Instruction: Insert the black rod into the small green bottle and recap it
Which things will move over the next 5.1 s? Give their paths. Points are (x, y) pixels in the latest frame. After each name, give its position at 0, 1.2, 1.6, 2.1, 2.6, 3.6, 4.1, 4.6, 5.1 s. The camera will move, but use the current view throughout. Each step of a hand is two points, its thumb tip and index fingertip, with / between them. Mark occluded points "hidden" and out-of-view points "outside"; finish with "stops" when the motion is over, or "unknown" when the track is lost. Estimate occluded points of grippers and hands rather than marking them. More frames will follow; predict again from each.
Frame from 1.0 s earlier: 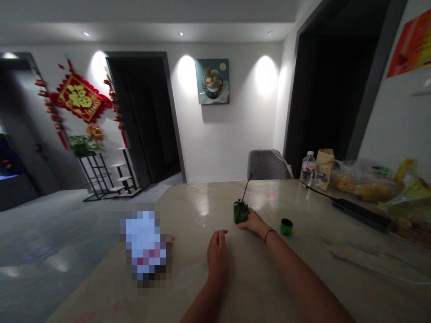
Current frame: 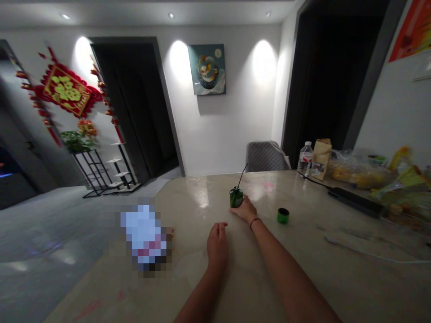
thin black rod: hidden (240, 178) (240, 177) (240, 176) (240, 176) (237, 173) (258, 204) (257, 229) (257, 229)
left hand: (221, 224)/(227, 226) (220, 224)/(229, 228) (220, 224)/(228, 227) (223, 225)/(219, 218) (221, 236)/(229, 212) (225, 235)/(226, 237) stops

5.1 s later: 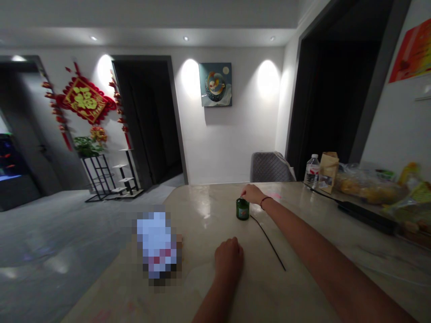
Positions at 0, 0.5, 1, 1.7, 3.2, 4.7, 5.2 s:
shiny green bottle cap: (292, 229) (292, 229) (292, 229) (292, 229) (292, 229) (292, 229) (260, 197)
white wick stick: hidden hidden (244, 194) (244, 196) (239, 197) (284, 249) (284, 249)
right hand: (244, 196)/(242, 198) (242, 198)/(241, 196) (243, 190)/(244, 189) (245, 195)/(243, 196) (242, 199)/(239, 197) (284, 222)/(279, 217) (263, 205)/(259, 195)

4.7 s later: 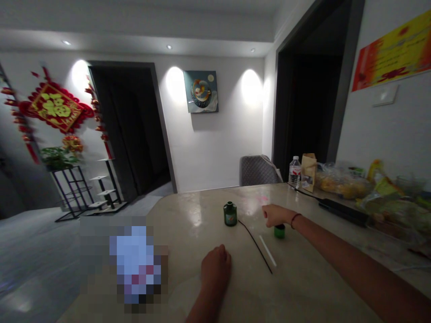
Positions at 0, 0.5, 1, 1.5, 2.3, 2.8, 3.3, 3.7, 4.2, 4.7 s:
small green glass bottle: (230, 214) (230, 214) (230, 214) (231, 223) (239, 247) (239, 246) (238, 246) (238, 245) (237, 242) (233, 235)
shiny green bottle cap: (279, 231) (247, 202) (229, 201) (230, 206) (239, 228) (239, 228) (238, 228) (239, 228) (237, 224) (233, 220)
left hand: (225, 253)/(225, 258) (225, 254)/(226, 258) (226, 255)/(227, 258) (227, 251)/(226, 257) (244, 259)/(234, 246) (244, 258)/(235, 244) (244, 258)/(234, 244) (245, 258)/(233, 243) (239, 253)/(226, 235) (232, 245)/(231, 249)
right hand: (271, 225)/(267, 221) (250, 210)/(246, 201) (226, 206)/(229, 199) (227, 214)/(230, 210) (233, 244)/(235, 229) (261, 205)/(244, 217) (256, 212)/(246, 217) (241, 235)/(237, 225) (243, 238)/(240, 225) (266, 251)/(264, 243)

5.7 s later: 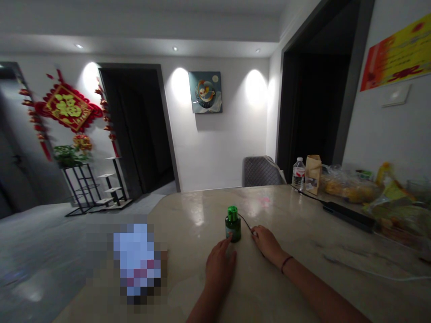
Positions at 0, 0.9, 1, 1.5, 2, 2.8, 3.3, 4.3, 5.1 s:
small green glass bottle: (233, 229) (233, 229) (233, 229) (233, 229) (233, 229) (233, 229) (233, 229) (232, 229) (232, 244)
thin black rod: (253, 233) (266, 246) stops
shiny green bottle cap: (232, 214) (232, 214) (232, 214) (232, 214) (232, 214) (232, 214) (232, 214) (233, 213) (236, 225)
left hand: (232, 253)/(230, 238) (226, 248)/(221, 262) (218, 246)/(213, 258) (221, 238)/(213, 254) (233, 265)/(228, 266) (228, 236)/(214, 250) (210, 234)/(216, 268) (217, 239)/(217, 239) (241, 251)/(229, 236)
right hand: (255, 236)/(250, 235) (262, 236)/(265, 241) (265, 233)/(273, 239) (264, 232)/(268, 246) (265, 241)/(274, 252) (270, 231)/(271, 241) (269, 225)/(277, 257) (227, 217)/(231, 210) (231, 231)/(234, 224)

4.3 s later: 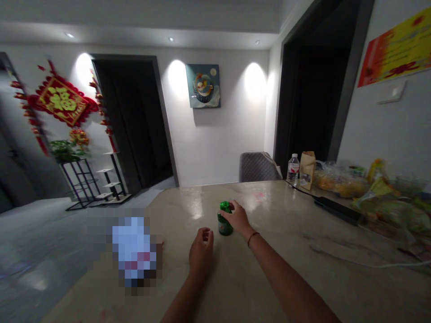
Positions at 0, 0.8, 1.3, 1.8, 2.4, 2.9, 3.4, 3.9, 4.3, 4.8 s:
small green glass bottle: (225, 223) (224, 237) (225, 239) (229, 242) stops
shiny green bottle cap: (226, 208) (227, 219) (231, 222) (238, 224) (237, 224) (238, 224) (238, 224) (240, 226) (238, 225) (239, 223)
left hand: (210, 233)/(210, 233) (232, 243)/(222, 230) (233, 244)/(222, 228) (235, 250)/(225, 229) stops
right hand: (220, 212)/(224, 206) (223, 225)/(226, 218) (225, 214)/(231, 219) (238, 236)/(233, 201) (235, 225)/(234, 210) (232, 230)/(231, 213) (236, 231)/(228, 216) (234, 232)/(235, 217) (234, 225)/(231, 207) (232, 223)/(231, 212)

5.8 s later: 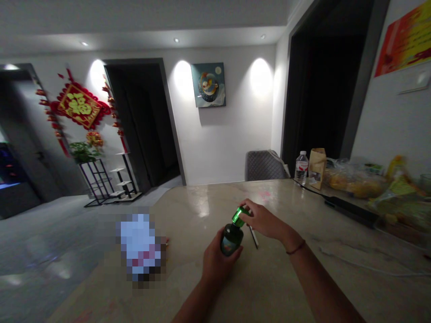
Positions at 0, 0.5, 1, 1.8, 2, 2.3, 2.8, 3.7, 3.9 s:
thin black rod: (251, 229) (251, 229) (251, 229) (251, 229) (251, 229) (251, 229) (251, 229) (246, 226) (240, 231)
shiny green bottle cap: (240, 216) (263, 213) (266, 218) (267, 219) (267, 220) (276, 217) (273, 217) (272, 221) (272, 221)
right hand: (240, 214)/(238, 211) (263, 218)/(267, 211) (265, 222)/(265, 214) (267, 224)/(272, 219) (268, 226)/(270, 217) (274, 220)/(277, 213) (270, 222)/(271, 213) (254, 230)/(253, 229) (259, 234)/(255, 231)

